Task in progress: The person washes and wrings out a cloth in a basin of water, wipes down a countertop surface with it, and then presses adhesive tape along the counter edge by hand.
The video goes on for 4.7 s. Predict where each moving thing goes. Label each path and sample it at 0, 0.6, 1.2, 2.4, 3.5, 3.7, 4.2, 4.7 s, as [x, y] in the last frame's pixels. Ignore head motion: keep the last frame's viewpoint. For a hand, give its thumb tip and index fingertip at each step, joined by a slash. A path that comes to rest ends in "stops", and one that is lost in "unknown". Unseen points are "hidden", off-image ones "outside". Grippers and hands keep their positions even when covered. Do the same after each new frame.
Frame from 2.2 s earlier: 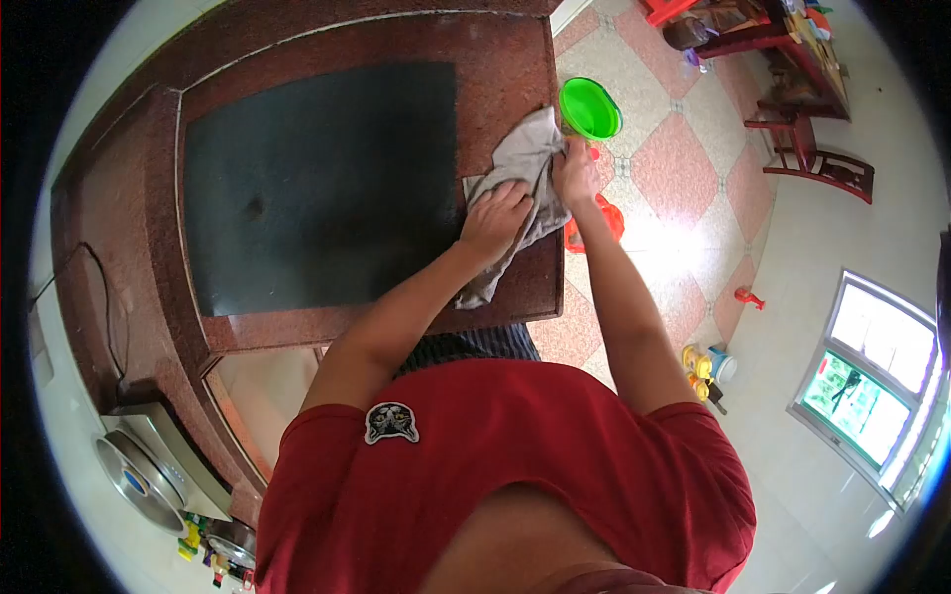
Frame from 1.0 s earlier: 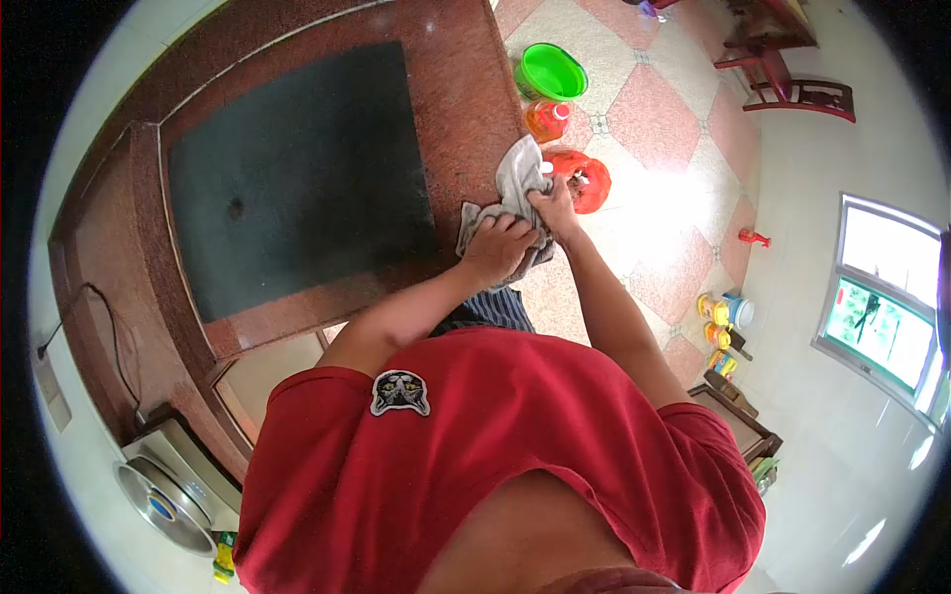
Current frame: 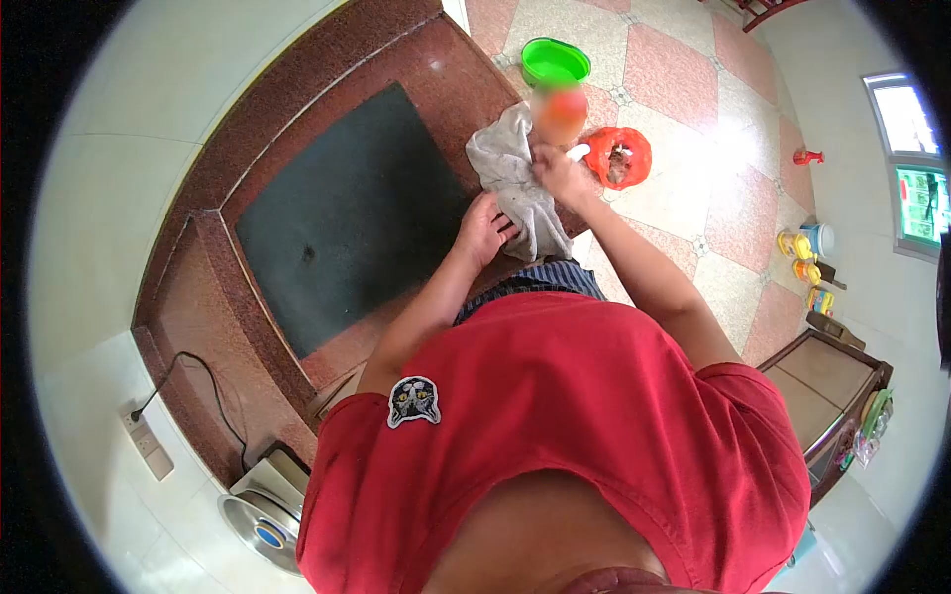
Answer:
grey cleaning cloth: [514, 178] [541, 173] [541, 173] [541, 173] [515, 168] [512, 149] [481, 137] [441, 62]
left hand: [493, 191]/[501, 188] [514, 169]/[514, 158] [520, 177]/[518, 178] [513, 180]/[516, 180] [501, 193]/[503, 196] [513, 218]/[508, 198] [485, 191]/[480, 175] [483, 192]/[481, 181]
right hand: [532, 165]/[531, 153] [527, 162]/[527, 165] [520, 173]/[528, 176] [525, 180]/[523, 184] [513, 184]/[514, 165] [510, 203]/[500, 166] [517, 157]/[521, 123] [435, 62]/[433, 41]

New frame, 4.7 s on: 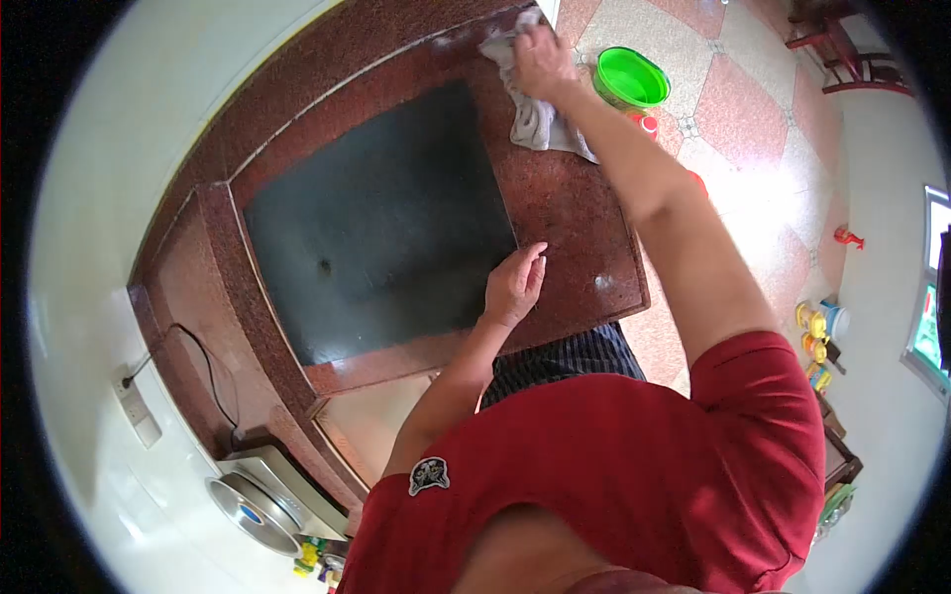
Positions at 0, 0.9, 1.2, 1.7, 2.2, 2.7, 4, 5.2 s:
grey cleaning cloth: [535, 98] [543, 153] [514, 62] [514, 52] [541, 30] [503, 22] [520, 1] outside
left hand: [541, 260]/[541, 247] [542, 259]/[541, 251] [542, 259]/[543, 250] [542, 259]/[543, 250] [539, 225]/[538, 212] [482, 83]/[476, 73] [489, 152]/[492, 142] [497, 152]/[499, 146]
right hand: [514, 68]/[516, 38] [550, 104]/[552, 103] [480, 30]/outside [460, 40]/[460, 32] [541, 30]/[542, 16] [553, 62]/[539, 58] outside outside

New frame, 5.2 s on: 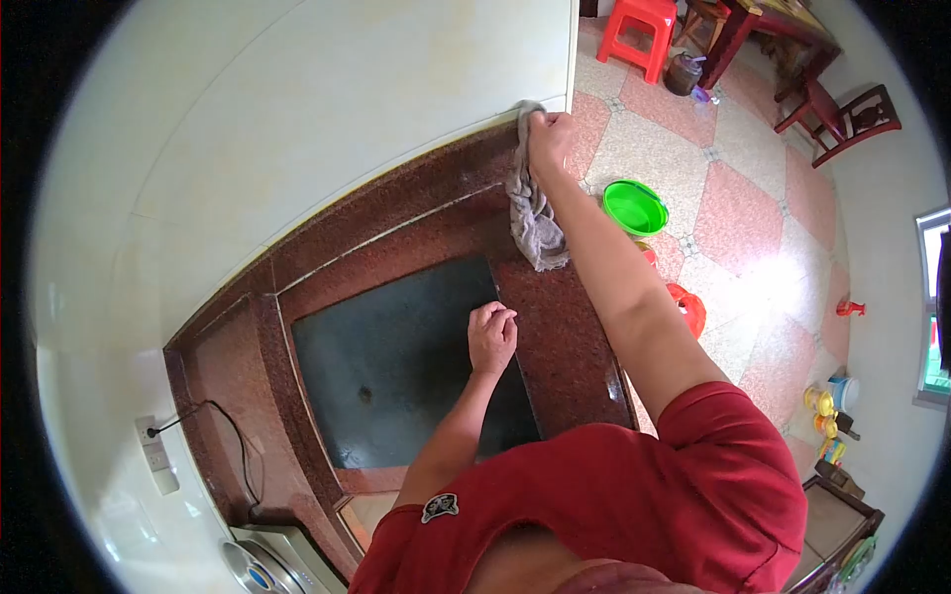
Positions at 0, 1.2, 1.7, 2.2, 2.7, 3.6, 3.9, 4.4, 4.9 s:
grey cleaning cloth: [532, 208] [489, 204] [515, 212] [526, 215] [531, 212] [538, 271] [549, 275] [544, 270] [543, 269]
left hand: [511, 317]/[513, 313] [510, 317]/[511, 313] [510, 318]/[512, 314] [510, 318]/[510, 313] [509, 319]/[510, 314] [534, 289]/[528, 272] [524, 255]/[524, 251] [462, 135]/[464, 142] [475, 124]/[473, 130]
right hand: [526, 118]/[547, 120] [469, 130]/[481, 142] [495, 119]/[506, 131] [510, 116]/[518, 126] [535, 112]/[537, 122] [538, 256]/[529, 258] [569, 277]/[570, 277] [558, 292]/[565, 290] [557, 291]/[565, 289]

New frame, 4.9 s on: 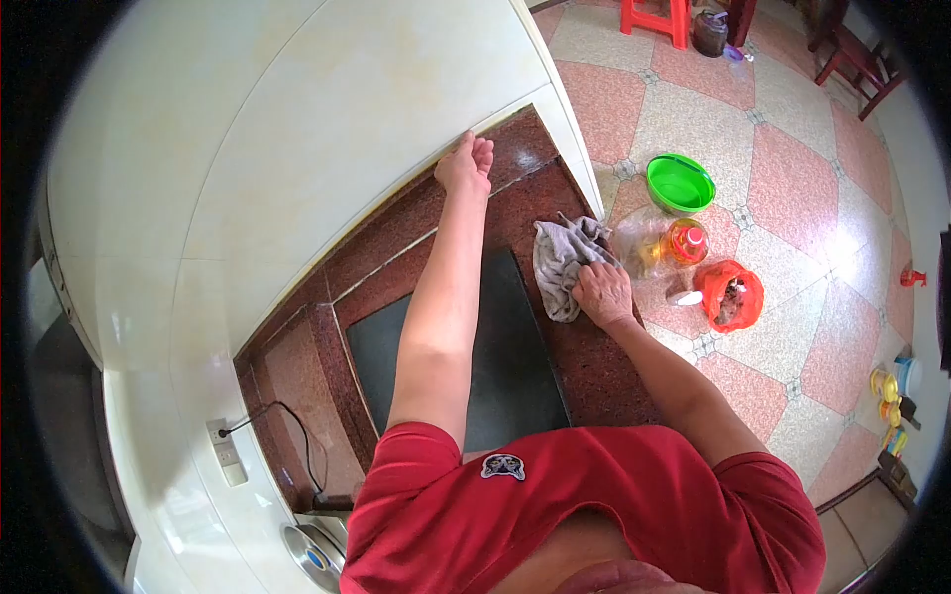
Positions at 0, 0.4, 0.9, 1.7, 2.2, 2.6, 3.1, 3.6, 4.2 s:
left hand: [469, 131]/[469, 137] [481, 125]/[479, 130] [499, 116]/[494, 120] [507, 111]/[507, 116] [516, 106]/[516, 113] [521, 103]/[519, 110] [521, 103]/[522, 106] [512, 108]/[519, 108] [512, 107]/[513, 108]

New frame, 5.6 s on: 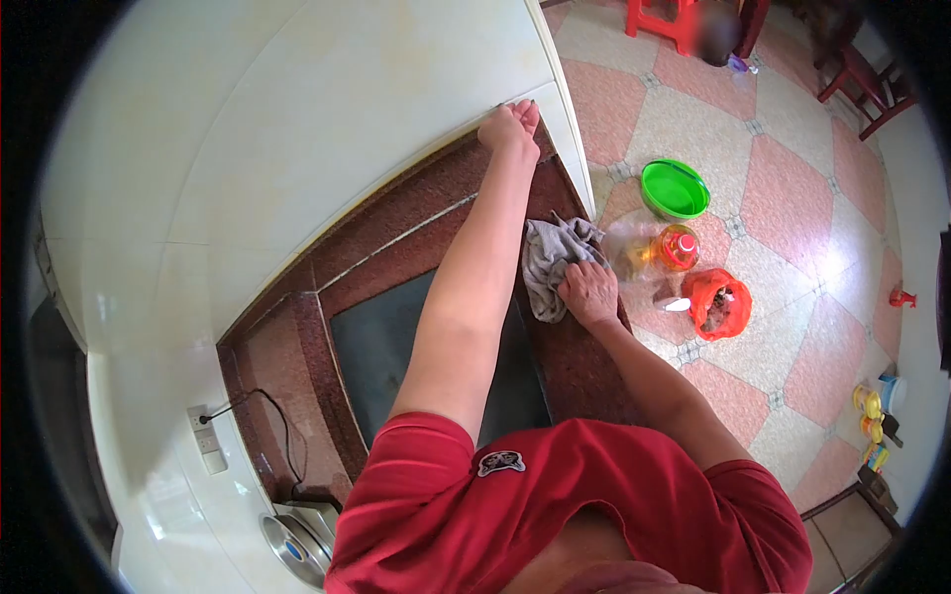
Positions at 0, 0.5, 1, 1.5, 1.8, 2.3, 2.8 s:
left hand: [503, 104]/[509, 101] [516, 102]/[516, 104] [507, 109]/[513, 106] [492, 109]/[512, 105] [493, 110]/[503, 105] [516, 102]/[515, 107] [528, 97]/[501, 108]

